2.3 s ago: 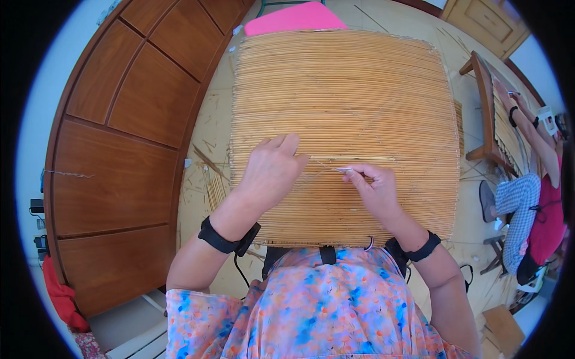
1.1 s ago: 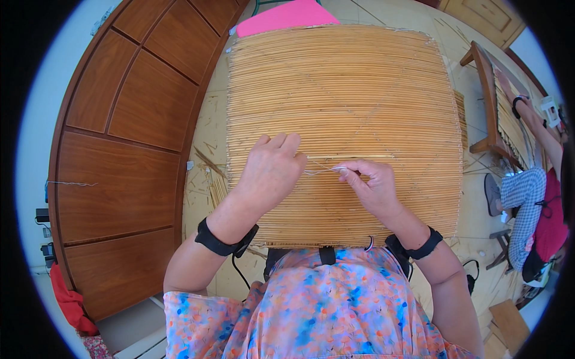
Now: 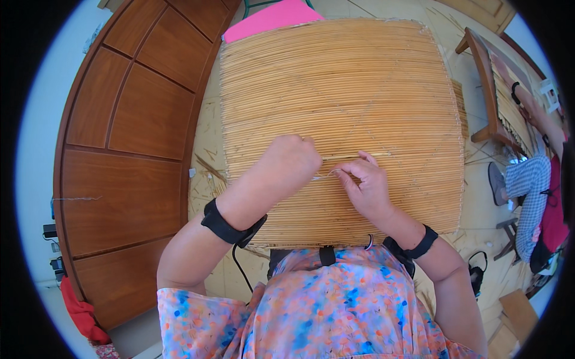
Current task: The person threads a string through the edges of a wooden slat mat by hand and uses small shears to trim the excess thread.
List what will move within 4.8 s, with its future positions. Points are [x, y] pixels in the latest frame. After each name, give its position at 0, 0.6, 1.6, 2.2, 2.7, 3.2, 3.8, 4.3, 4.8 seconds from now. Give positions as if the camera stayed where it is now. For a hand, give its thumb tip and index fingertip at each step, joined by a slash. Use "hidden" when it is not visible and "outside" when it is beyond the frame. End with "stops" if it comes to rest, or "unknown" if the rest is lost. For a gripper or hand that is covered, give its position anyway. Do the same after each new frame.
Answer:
wooden slat mat: [343, 124] [343, 124] [343, 124] [343, 124] [343, 124] [343, 124] [343, 124] [348, 128] [403, 68]
left hand: [299, 162]/[298, 163] [295, 165]/[298, 162] [309, 168]/[308, 168] [297, 158]/[293, 157] [293, 166]/[295, 162] [300, 165]/[300, 162] [218, 191]/[207, 161] [227, 191]/[237, 179] [207, 181]/[207, 162]
right hand: [338, 172]/[339, 172] [344, 167]/[345, 167] [341, 179]/[342, 179] [344, 180]/[346, 180] [338, 186]/[340, 184] [330, 189]/[330, 183] [474, 179]/[482, 163] [463, 182]/[472, 164] unknown

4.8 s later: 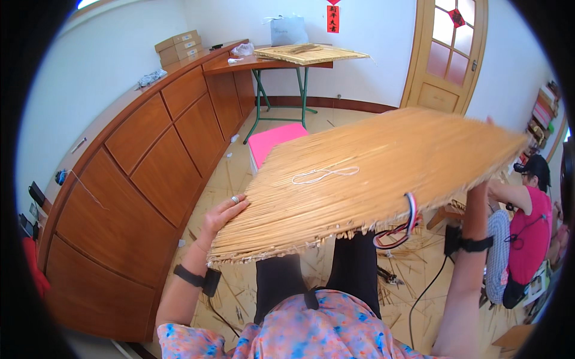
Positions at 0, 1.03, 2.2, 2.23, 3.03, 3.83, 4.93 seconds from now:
wooden slat mat: [359, 171] [315, 210] stops
white string with needle: [323, 174] hidden hidden hidden [282, 209] [266, 218] [289, 206]
left hand: [237, 218]/[245, 204] [253, 277]/[270, 276] [286, 231]/[283, 230] [287, 230]/[284, 230] [256, 169]/[259, 172] [286, 246]/[288, 233] [232, 316]/[231, 318]
right hand: [486, 141]/[481, 121] [347, 203]/[339, 180] [292, 263]/[293, 229] [292, 264]/[294, 229] [288, 234]/[285, 224] [294, 210]/[291, 215] [320, 196]/[317, 199]

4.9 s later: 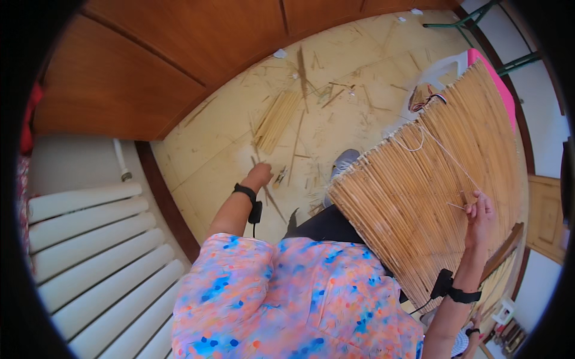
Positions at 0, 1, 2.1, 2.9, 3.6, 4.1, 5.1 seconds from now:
white string with needle: [445, 153] [445, 161] [451, 167] [459, 179] [444, 167] [451, 185] [453, 260]
small shears: [280, 176] [390, 118] [438, 196] [350, 82] [273, 182] stops
left hand: [272, 172]/[268, 171] [373, 125]/[386, 114] [423, 193]/[427, 186] [327, 92]/[327, 84] [269, 166]/[267, 162] [411, 166]/[430, 150] [449, 268]/[460, 271]
right hand: [480, 196]/[475, 193] [467, 203]/[458, 200] [469, 189]/[461, 185] [480, 214]/[474, 209] [468, 220]/[465, 219] [463, 236]/[464, 228] [446, 260]/[452, 254]

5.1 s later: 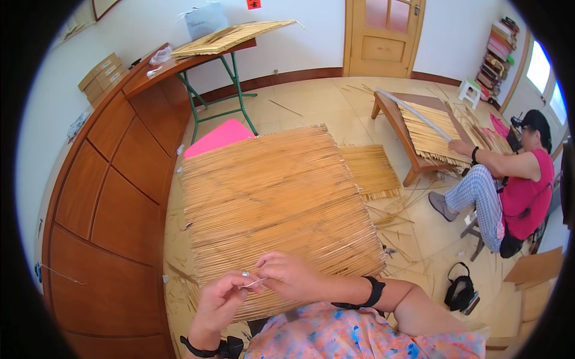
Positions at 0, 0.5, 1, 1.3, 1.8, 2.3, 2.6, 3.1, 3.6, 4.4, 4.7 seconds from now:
wooden slat mat: [274, 211] [274, 211] [274, 211] [282, 217] [274, 152] [296, 37] [236, 46] [235, 217] [258, 206] stops
white string with needle: [253, 283] [279, 273] [212, 269] [208, 270] [183, 238] [144, 277] [138, 297] [147, 300] [194, 300] [206, 282] [204, 277]
left hand: [249, 292]/[254, 284] [254, 289]/[261, 285] [189, 270]/[189, 274] [193, 270]/[194, 271] [161, 248]/[161, 244] [129, 277]/[127, 274] [122, 297]/[120, 295] [144, 306]/[145, 299] [191, 302]/[193, 298] [206, 282]/[207, 267] [204, 278]/[205, 265]
right hand: [263, 283]/[258, 277] [292, 286]/[291, 283] [368, 196]/[366, 197] [354, 200]/[349, 202] [381, 176]/[375, 160] [383, 122]/[386, 102] [327, 133]/[330, 108] [315, 219]/[300, 222] [336, 205]/[322, 199] [340, 200]/[337, 206] [334, 198]/[333, 198]

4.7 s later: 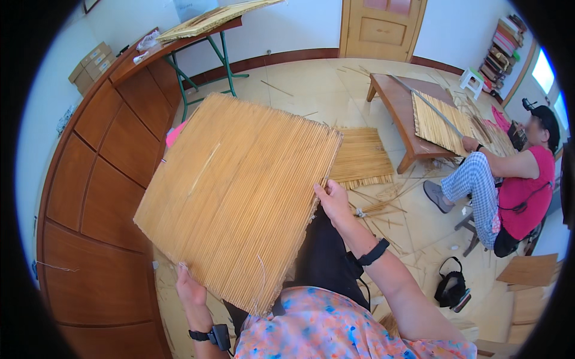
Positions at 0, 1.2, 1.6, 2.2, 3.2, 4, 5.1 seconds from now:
wooden slat mat: [238, 196] [231, 173] [230, 166] [231, 164] [232, 175] [236, 159] [228, 168]
white string with needle: [182, 266] [182, 236] [189, 237] [189, 235] [190, 233] [192, 231] [190, 220]
left hand: [182, 267]/[184, 253] [184, 236]/[184, 226] [189, 237]/[188, 227] [190, 235]/[189, 226] [191, 231]/[191, 222] [193, 230]/[191, 221] [193, 219]/[192, 211]
right hand: [315, 184]/[315, 184] [305, 175]/[308, 171] [307, 177]/[310, 172] [308, 153]/[303, 159] [287, 227]/[285, 226] [304, 172]/[302, 175] [281, 251]/[281, 252]

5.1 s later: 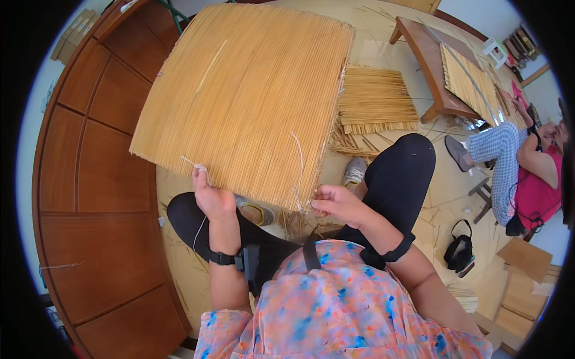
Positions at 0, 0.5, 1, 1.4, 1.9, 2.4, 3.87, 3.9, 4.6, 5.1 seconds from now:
right hand: [315, 201]/[312, 202] [315, 200]/[314, 201] [319, 182]/[318, 187] [322, 168]/[321, 174] [326, 152]/[324, 156] [330, 135]/[329, 134] [335, 127]/[331, 123] [336, 127]/[332, 123] [335, 130]/[335, 120] [331, 165]/[329, 161]

